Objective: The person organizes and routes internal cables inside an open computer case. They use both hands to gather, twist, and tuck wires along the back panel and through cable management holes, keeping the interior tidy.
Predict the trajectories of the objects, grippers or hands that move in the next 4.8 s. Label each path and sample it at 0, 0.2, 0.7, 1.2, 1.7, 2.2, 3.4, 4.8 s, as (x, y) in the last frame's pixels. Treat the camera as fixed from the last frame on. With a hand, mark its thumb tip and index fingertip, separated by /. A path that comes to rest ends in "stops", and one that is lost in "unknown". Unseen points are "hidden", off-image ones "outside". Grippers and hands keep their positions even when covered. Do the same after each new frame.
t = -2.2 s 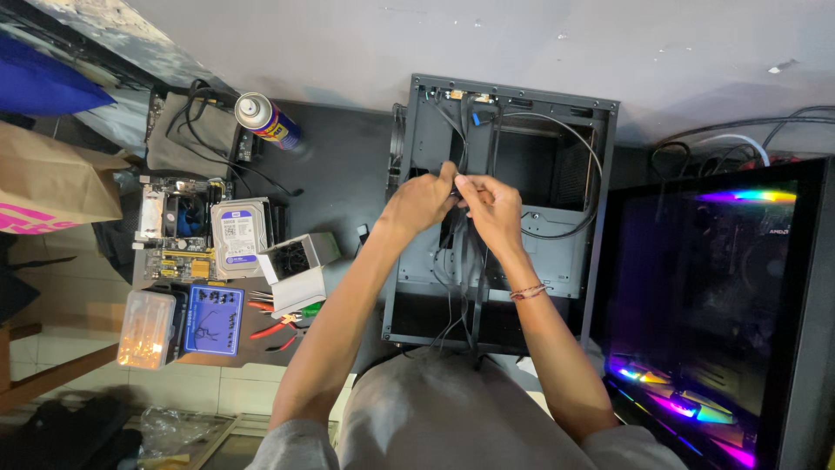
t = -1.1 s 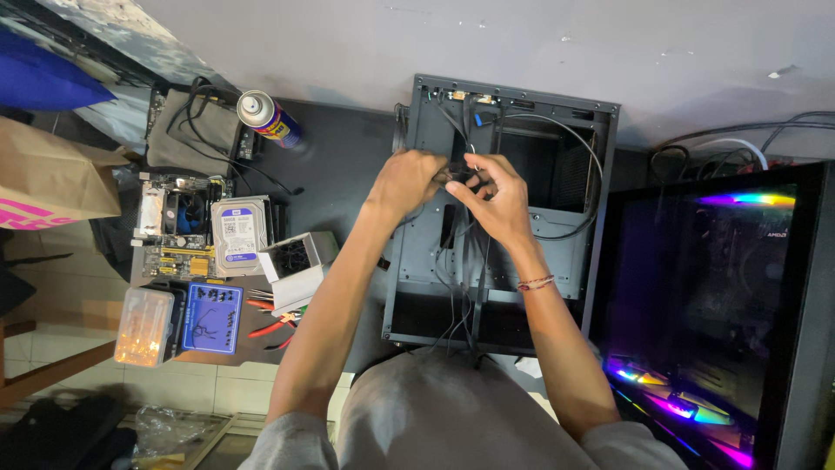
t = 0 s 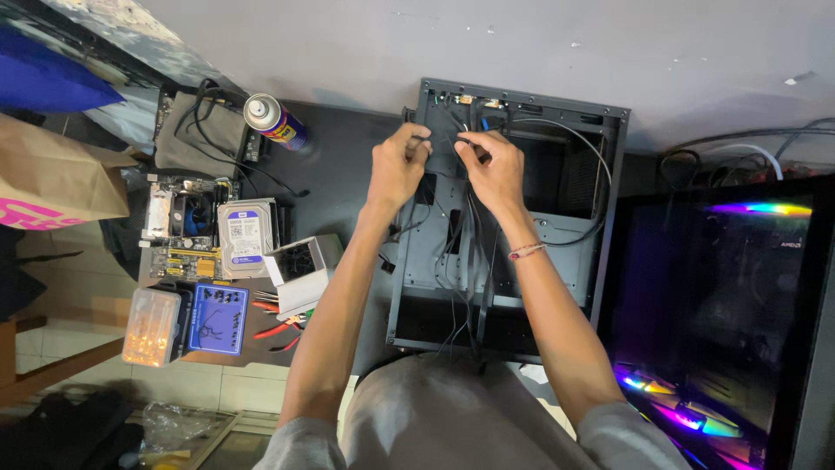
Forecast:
thin black cable bundle: (423, 146) (426, 150) (421, 151) (410, 140) (400, 131) (407, 128) (441, 140) (443, 140)
left hand: (427, 146)/(429, 138) (433, 154)/(430, 146) (426, 144)/(432, 139) (407, 138)/(416, 132) (413, 130)/(405, 126) (402, 95)/(417, 112) (457, 145)/(455, 149) (443, 134)/(451, 135)
right hand: (458, 146)/(459, 138) (454, 141)/(454, 131) (462, 138)/(463, 109) (450, 158)/(447, 137) (434, 176)/(439, 171) (471, 156)/(469, 146) (446, 123)/(442, 110) (456, 158)/(471, 125)

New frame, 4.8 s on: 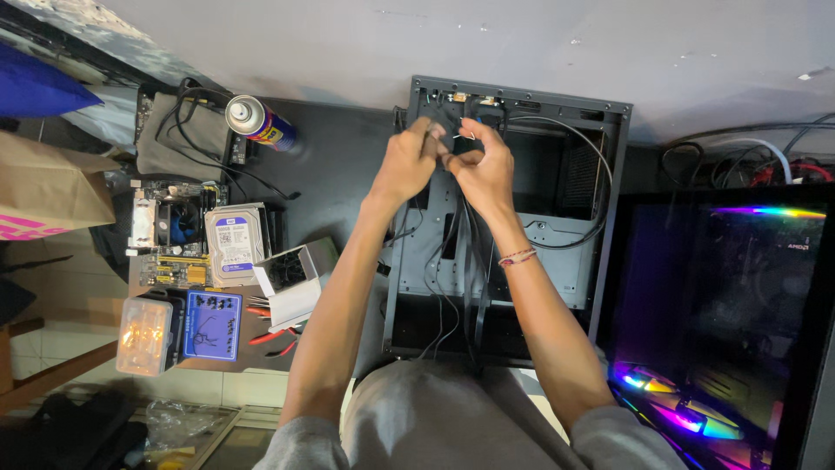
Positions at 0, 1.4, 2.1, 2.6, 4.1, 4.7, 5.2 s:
thin black cable bundle: (436, 141) (421, 126) (431, 122) (433, 121) (432, 145) (416, 146) (405, 146)
white twist tie: (462, 136) hidden hidden hidden (458, 139) (448, 152) (438, 152)
left hand: (435, 136)/(444, 136) (427, 114)/(436, 116) (433, 114)/(446, 107) (435, 114)/(450, 110) (438, 151)/(437, 138) (423, 150)/(425, 135) (414, 149)/(412, 134)
right hand: (449, 159)/(465, 124) (436, 231)/(433, 188) (439, 228)/(452, 188) (445, 240)/(452, 195) (464, 152)/(463, 131) (456, 164)/(452, 151) (446, 162)/(443, 149)

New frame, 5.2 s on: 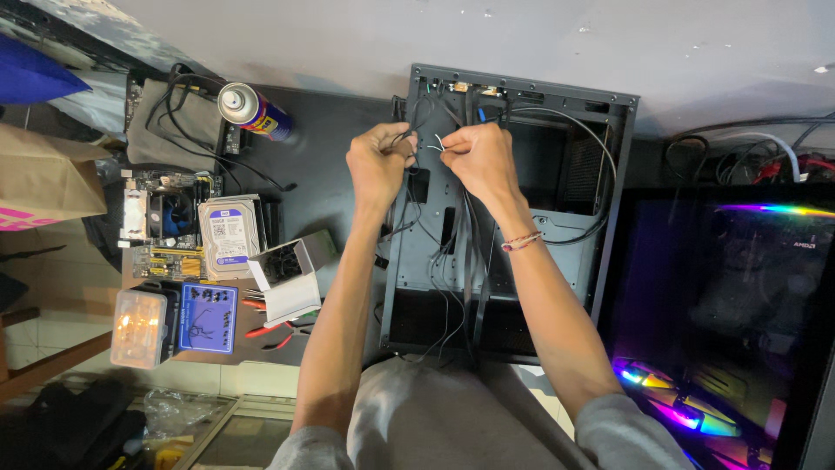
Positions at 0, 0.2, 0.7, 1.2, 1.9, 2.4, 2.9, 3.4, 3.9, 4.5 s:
thin black cable bundle: (403, 138) (405, 138) (402, 140) (401, 139) (399, 140) (399, 140) (400, 139) (400, 138) (411, 141) (424, 142)
white twist tie: (437, 145) (433, 145) (429, 142) (427, 139) (428, 143) (424, 137) (421, 136) (420, 138) (429, 141) (431, 144)
left hand: (412, 143)/(410, 126) (413, 142)/(411, 127) (411, 141)/(407, 127) (409, 143)/(406, 130) (409, 142)/(404, 129) (411, 142)/(406, 130) (409, 142)/(402, 129) (414, 140)/(407, 126) (424, 143)/(422, 130) (431, 146)/(432, 134)
right hand: (445, 156)/(442, 142) (439, 157)/(436, 143) (437, 155)/(431, 139) (433, 148)/(427, 132) (431, 152)/(422, 134) (437, 150)/(427, 147) (420, 146)/(422, 135) (422, 142)/(420, 138) (433, 143)/(426, 137) (441, 150)/(449, 126)

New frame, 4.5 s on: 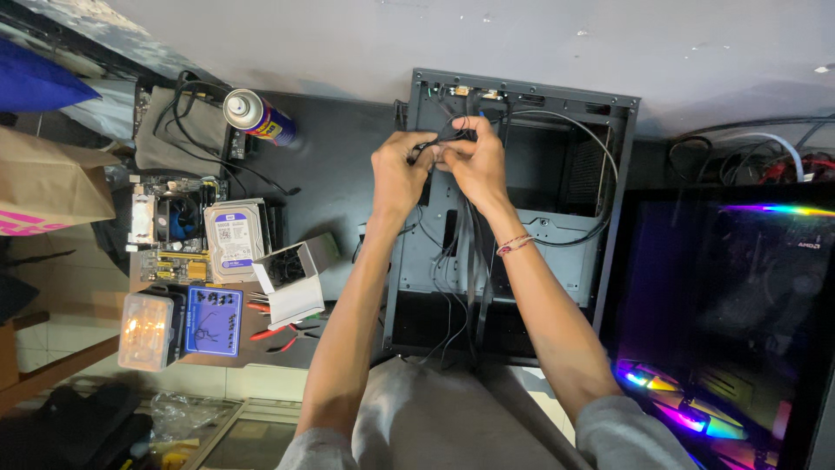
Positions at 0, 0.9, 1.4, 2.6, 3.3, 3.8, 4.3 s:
left hand: (433, 148)/(434, 136) (433, 156)/(429, 148) (431, 160)/(432, 147) (419, 165)/(426, 153) (419, 159)/(424, 137) (421, 159)/(428, 146) (425, 157)/(430, 159)
right hand: (443, 152)/(451, 129) (447, 154)/(450, 135) (432, 153)/(429, 144) (437, 155)/(430, 144) (438, 153)/(429, 141) (442, 142)/(437, 142) (441, 151)/(439, 161)

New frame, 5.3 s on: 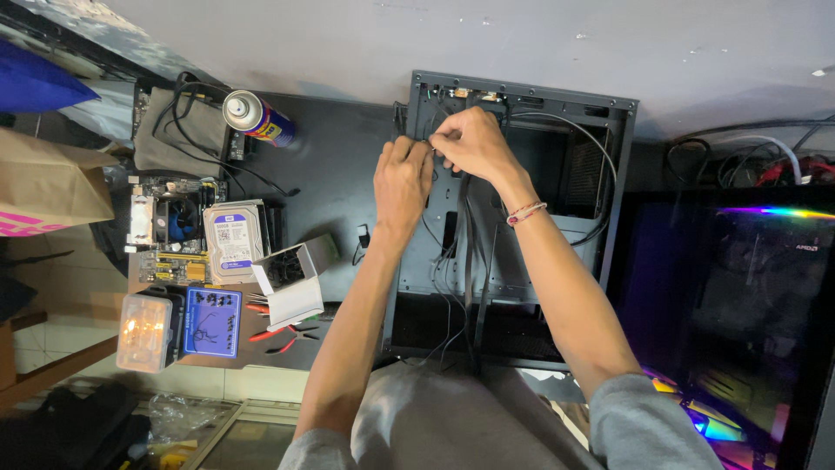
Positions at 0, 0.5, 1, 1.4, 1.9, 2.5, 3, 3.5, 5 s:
left hand: (424, 155)/(428, 155) (426, 153)/(426, 151) (421, 148)/(423, 146) (425, 154)/(429, 146) (426, 150)/(430, 142) (417, 149)/(419, 148) (420, 145)/(417, 147) (423, 147)/(417, 137) (420, 167)/(419, 162)

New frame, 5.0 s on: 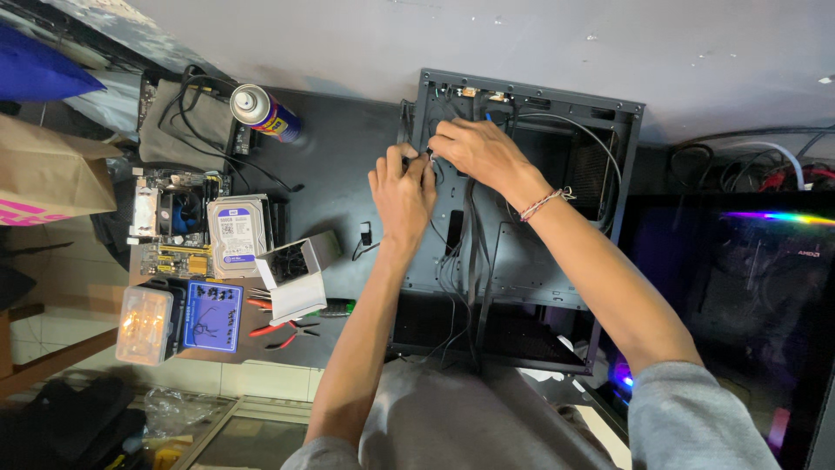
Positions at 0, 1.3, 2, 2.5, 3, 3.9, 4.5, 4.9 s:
left hand: (427, 165)/(425, 161) (426, 162)/(427, 158) (426, 164)/(426, 162) (430, 162)/(428, 159) (432, 165)/(427, 160) (428, 147)/(433, 147) (425, 143)/(423, 135) (428, 143)/(422, 142)
right hand: (437, 145)/(448, 152) (447, 144)/(434, 147) (444, 144)/(441, 147) (452, 153)/(442, 147) (444, 142)/(448, 148) (443, 149)/(451, 137) (444, 155)/(446, 141) (444, 160)/(448, 143)

